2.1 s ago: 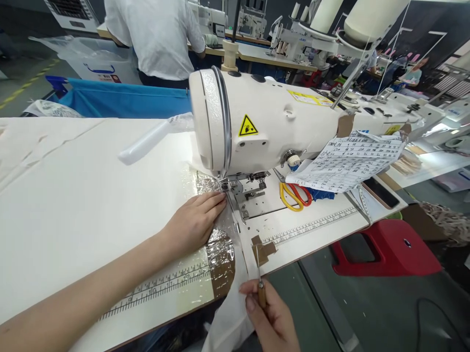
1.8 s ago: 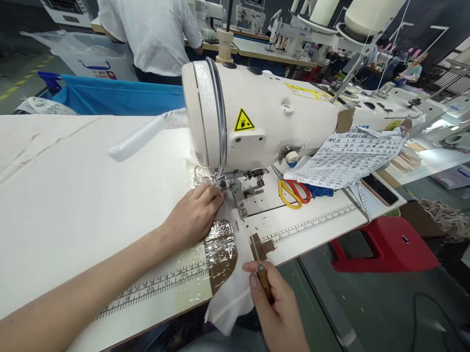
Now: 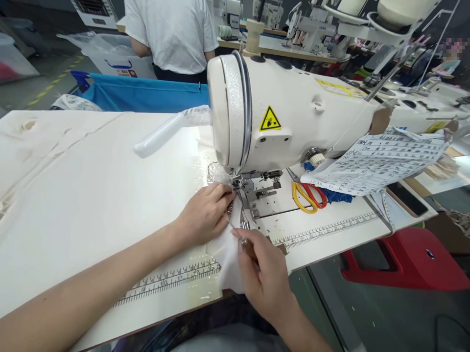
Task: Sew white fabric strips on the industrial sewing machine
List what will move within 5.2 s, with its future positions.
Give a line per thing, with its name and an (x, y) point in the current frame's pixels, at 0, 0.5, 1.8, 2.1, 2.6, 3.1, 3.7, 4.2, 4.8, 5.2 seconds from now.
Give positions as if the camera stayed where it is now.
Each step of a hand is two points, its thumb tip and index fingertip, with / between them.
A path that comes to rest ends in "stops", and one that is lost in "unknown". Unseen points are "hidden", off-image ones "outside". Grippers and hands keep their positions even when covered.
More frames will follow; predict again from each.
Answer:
wooden-handled awl: (247, 243) (261, 236) (248, 211) (249, 213) (246, 213) (273, 280) (268, 270) (262, 256) (251, 240) (247, 229)
white sheer fabric strip: (228, 249) (232, 233) (232, 223) (232, 223) (233, 224) (246, 262) (249, 257) (248, 252) (245, 241) (238, 227)
left hand: (229, 206)/(236, 194) (233, 192)/(231, 196) (232, 192)/(231, 192) (233, 192)/(231, 193) (232, 195)/(236, 197) (237, 212)/(240, 202) (235, 219)/(242, 201) (237, 224)/(242, 202) (238, 227)/(245, 206) (231, 215)/(238, 198)
right hand: (245, 247)/(232, 233) (255, 240)/(251, 224) (250, 221)/(246, 211) (251, 220)/(247, 210) (250, 223)/(247, 209) (274, 285)/(267, 272) (277, 279)/(261, 266) (273, 266)/(257, 252) (261, 250)/(248, 238) (255, 238)/(243, 227)

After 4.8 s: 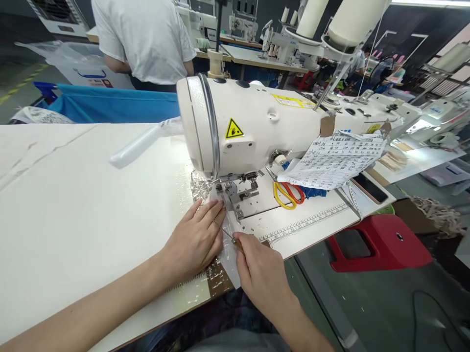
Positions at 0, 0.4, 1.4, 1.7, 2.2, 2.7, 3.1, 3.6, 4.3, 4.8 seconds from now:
wooden-handled awl: (235, 240) (231, 230) (261, 237) (262, 238) (262, 238) (259, 233) (251, 243) (216, 219) (214, 229) (216, 239)
white sheer fabric strip: (228, 241) (222, 229) (210, 199) (203, 191) (201, 187) (199, 182) (195, 176) (197, 174) stops
left hand: (222, 229)/(228, 208) (215, 219)/(222, 202) (222, 224)/(226, 207) (220, 226)/(225, 209) (222, 229)/(227, 211) (222, 230)/(226, 210) (217, 220)/(221, 201) (210, 214)/(219, 200) (204, 213)/(212, 198) outside
right hand: (245, 249)/(232, 239) (239, 238)/(228, 229) (258, 238)/(250, 231) (257, 239)/(249, 232) (258, 239)/(250, 231) (262, 238)/(256, 223) (245, 240)/(235, 232) (220, 230)/(215, 218) (220, 240)/(214, 227) unknown

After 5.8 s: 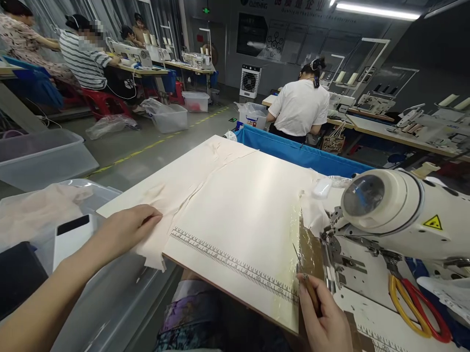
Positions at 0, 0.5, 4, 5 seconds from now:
wooden-handled awl: (308, 286) (300, 258) outside outside
white sheer fabric strip: (178, 198) (238, 213) (336, 301) (328, 308)
left hand: (159, 213)/(160, 222) (234, 256)/(240, 253) (328, 276)/(329, 257) (321, 260)/(323, 255)
right hand: (300, 280)/(296, 280) (294, 254)/(285, 239) outside outside/(324, 335)

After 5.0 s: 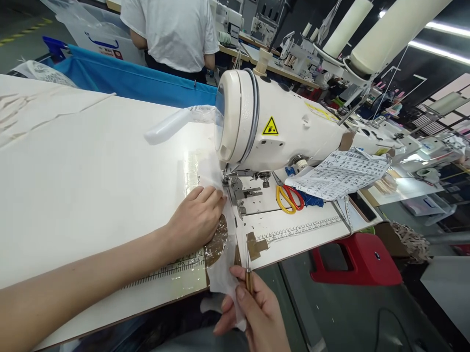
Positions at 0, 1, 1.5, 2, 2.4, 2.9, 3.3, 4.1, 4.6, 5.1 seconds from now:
wooden-handled awl: (248, 278) (253, 276) (255, 273) (266, 281) (248, 243) (237, 212) stops
white sheer fabric strip: (228, 249) (231, 242) (234, 242) (226, 269) (230, 226) (223, 203) (221, 203) (220, 200) (221, 203) (222, 211)
left hand: (218, 210)/(223, 202) (222, 211)/(228, 196) (221, 212)/(228, 198) (220, 194)/(222, 196) (226, 190)/(223, 191) (225, 190)/(224, 191) (224, 189)/(223, 192) (226, 190)/(222, 192) (227, 193)/(224, 189) (225, 192)/(227, 193)
right hand: (240, 279)/(230, 269) (245, 272)/(233, 268) (247, 271)/(237, 262) (243, 286)/(235, 267) (246, 249)/(238, 232) (242, 221)/(236, 207) (240, 220)/(236, 207) stops

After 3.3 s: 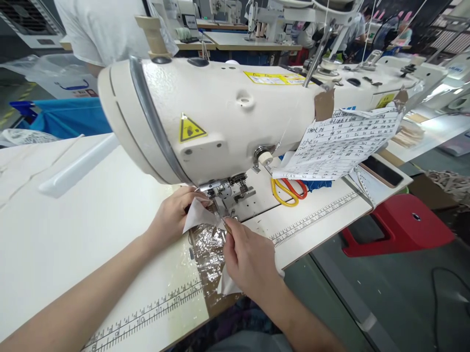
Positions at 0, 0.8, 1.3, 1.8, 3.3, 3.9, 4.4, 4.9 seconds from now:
wooden-handled awl: (226, 226) (225, 225) (223, 224) (224, 225) (270, 288) (257, 280) (248, 263) (237, 246)
white sheer fabric strip: (206, 220) (203, 218) (205, 220) (209, 228) (243, 277) (234, 292) (226, 285) (217, 276)
left hand: (205, 204)/(207, 206) (206, 205)/(206, 207) (210, 207)/(207, 202) (207, 207)/(210, 207) (197, 222)/(214, 207) (200, 217)/(213, 207) stops
right hand: (231, 234)/(224, 219) (230, 234)/(222, 219) (229, 233)/(223, 217) (228, 232)/(224, 216) (258, 302)/(249, 296) (248, 285)/(240, 277) (237, 269)/(229, 258) (229, 254)/(221, 244)

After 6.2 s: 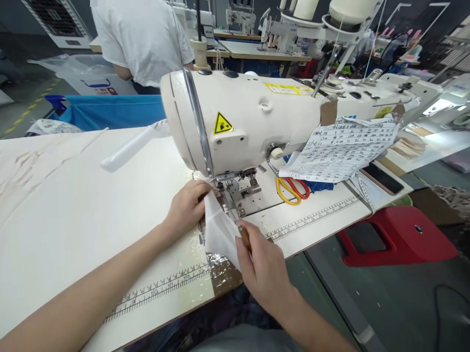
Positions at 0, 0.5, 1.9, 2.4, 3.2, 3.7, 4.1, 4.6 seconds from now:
wooden-handled awl: (244, 235) (232, 213) (233, 210) (241, 231) (255, 264) (250, 252) (243, 248) (236, 237)
white sheer fabric strip: (220, 232) (216, 222) (217, 222) (223, 236) (233, 256) (233, 253) (231, 247) (225, 238)
left hand: (214, 193)/(216, 196) (214, 192)/(215, 196) (216, 193)/(214, 196) (215, 201)/(223, 202) (218, 218)/(224, 201) (219, 222)/(226, 202) (221, 228)/(228, 208) (217, 221)/(224, 203)
right hand: (239, 240)/(234, 225) (235, 222)/(230, 213) (234, 221)/(231, 212) (244, 238)/(241, 221) (265, 272)/(249, 259) (259, 260)/(245, 249) (253, 252)/(238, 243) (245, 242)/(232, 235)

